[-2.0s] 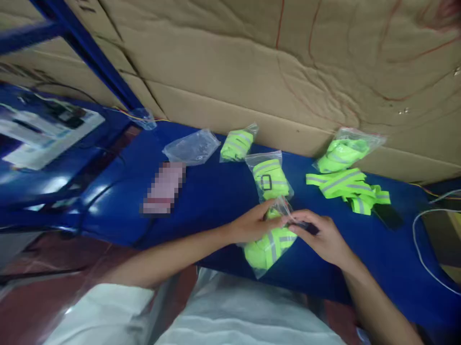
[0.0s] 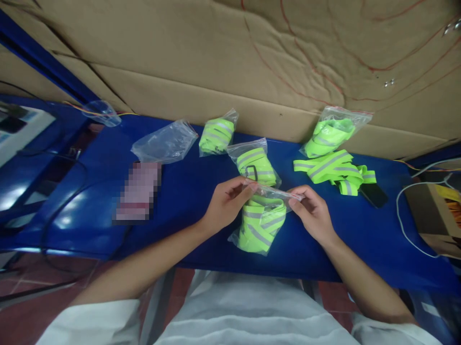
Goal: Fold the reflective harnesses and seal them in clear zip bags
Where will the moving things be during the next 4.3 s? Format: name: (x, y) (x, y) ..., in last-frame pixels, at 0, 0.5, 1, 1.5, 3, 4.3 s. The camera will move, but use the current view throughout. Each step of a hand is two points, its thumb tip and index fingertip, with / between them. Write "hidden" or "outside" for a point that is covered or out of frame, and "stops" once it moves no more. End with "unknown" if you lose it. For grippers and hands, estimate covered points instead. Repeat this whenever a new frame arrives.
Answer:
zip bag with rolled harness, crossed stripes: (261, 220) (263, 226) (262, 232) (261, 239) (267, 244) (256, 196)
left hand: (260, 185)/(260, 190) (265, 194)/(264, 194) (267, 197)/(266, 196) (271, 205)/(268, 206) (262, 203)/(257, 206) (259, 187)/(255, 166)
right hand: (289, 197)/(290, 200) (284, 198)/(285, 201) (278, 202)/(276, 202) (274, 207)/(273, 206) (274, 211)/(272, 210) (300, 183)/(290, 182)

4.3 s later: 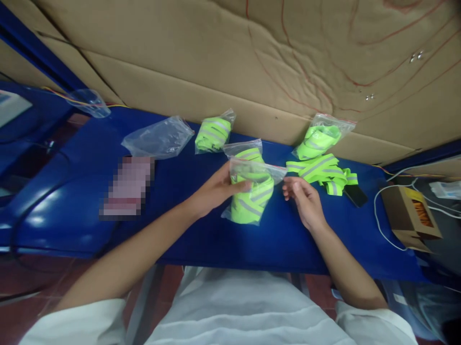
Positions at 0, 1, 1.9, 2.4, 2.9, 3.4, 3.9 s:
zip bag with rolled harness, crossed stripes: (252, 193) (297, 133) (291, 133) stops
zip bag with rolled harness, black buckle showing: (247, 154) (247, 154) (252, 162) (255, 130) (261, 127) (257, 131) (257, 131)
zip bag with rolled harness, parallel stripes: (214, 133) (214, 133) (218, 123) (223, 122) stops
neon yellow reflective harness: (323, 172) (323, 172) (323, 172) (323, 172) (323, 172) (313, 169) (284, 189)
left hand: (256, 183)/(252, 165) (295, 126)/(287, 113) (222, 131)/(203, 104) (232, 135)/(214, 105) (234, 132)/(209, 105) (249, 201)/(251, 181) (270, 215)/(270, 191)
right hand: (293, 182)/(284, 181) (262, 213)/(258, 201) (253, 170)/(263, 150) (252, 149)/(265, 138) (258, 162)/(247, 146) (324, 179)/(326, 168) (305, 178)/(296, 182)

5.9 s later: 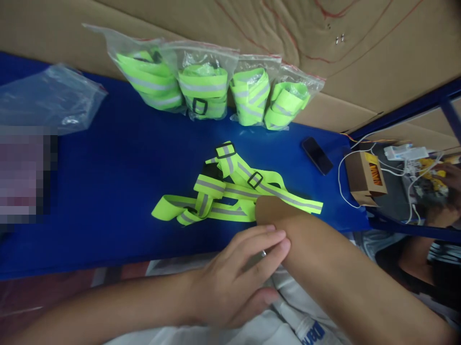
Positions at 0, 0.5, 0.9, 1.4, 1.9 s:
neon yellow reflective harness: (234, 190) (234, 190) (244, 192) (241, 211) (244, 221)
left hand: (270, 297)/(286, 240) (267, 275)/(292, 262) (216, 195)/(219, 180) (206, 212)/(214, 208) (214, 193)/(207, 175)

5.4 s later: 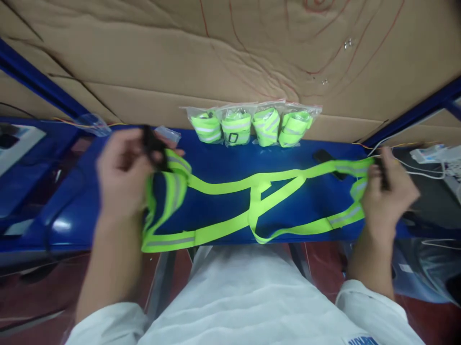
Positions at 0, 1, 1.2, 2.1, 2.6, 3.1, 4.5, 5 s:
neon yellow reflective harness: (258, 196) (276, 206) (273, 203) (266, 198) (269, 199) (261, 204) (262, 209) (275, 207)
left hand: (183, 156)/(172, 138) (252, 190)/(254, 176) (250, 187)/(253, 173) (262, 202)/(252, 163) (269, 206)/(264, 181) (253, 182)/(243, 173) (274, 198)/(272, 179) (283, 208)/(287, 188)
right hand: (373, 169)/(382, 149) (267, 191)/(263, 164) (256, 199)/(260, 163) (263, 196)/(266, 174) (263, 197)/(264, 166) (263, 191)/(252, 180) (260, 161)/(251, 154) (290, 159)/(281, 159)

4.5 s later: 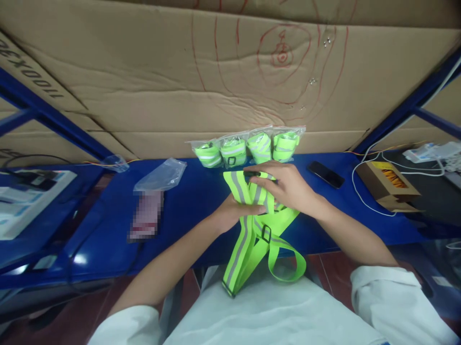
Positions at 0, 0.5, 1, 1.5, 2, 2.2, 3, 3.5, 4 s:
neon yellow reflective harness: (258, 220) (267, 217) (267, 214) (266, 216) (267, 224) (268, 228) (257, 210) (260, 211) (257, 194)
left hand: (267, 210)/(267, 193) (275, 217)/(279, 200) (285, 204)/(288, 190) (282, 205)/(284, 189) (284, 224)/(293, 215) (284, 229)/(294, 228) (274, 228)/(282, 214) (271, 211)/(270, 222) (273, 217)/(279, 210)
right hand: (250, 179)/(243, 173) (270, 175)/(264, 176) (259, 167)/(247, 169) (247, 179)/(233, 163) (253, 186)/(269, 191) (254, 183)/(258, 187) (249, 187)/(246, 175) (252, 184)/(245, 180) (249, 173)/(247, 164)

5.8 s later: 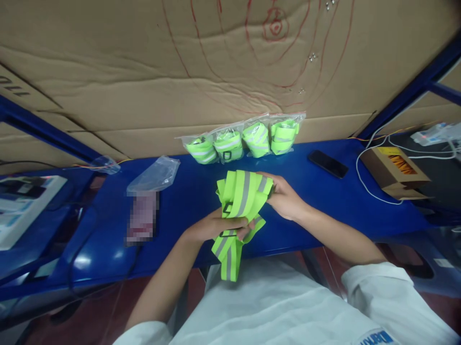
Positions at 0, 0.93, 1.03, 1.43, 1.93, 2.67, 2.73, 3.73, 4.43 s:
neon yellow reflective harness: (241, 206) (234, 198) (230, 205) (229, 194) (241, 200) (240, 209) (239, 210) (243, 199) (260, 181)
left hand: (251, 226)/(255, 233) (251, 210)/(240, 207) (247, 213)/(238, 206) (242, 197)/(239, 203) (257, 210)/(252, 206) (255, 219)/(255, 229) (255, 222)/(256, 230) (249, 241)/(271, 212) (255, 226)/(266, 209)
right hand: (252, 200)/(242, 182) (242, 206)/(232, 175) (243, 211)/(229, 180) (243, 200)/(235, 168) (241, 195)/(242, 178) (237, 222)/(231, 185) (236, 222)/(232, 186) (237, 179)/(242, 174) (266, 158)/(268, 145)

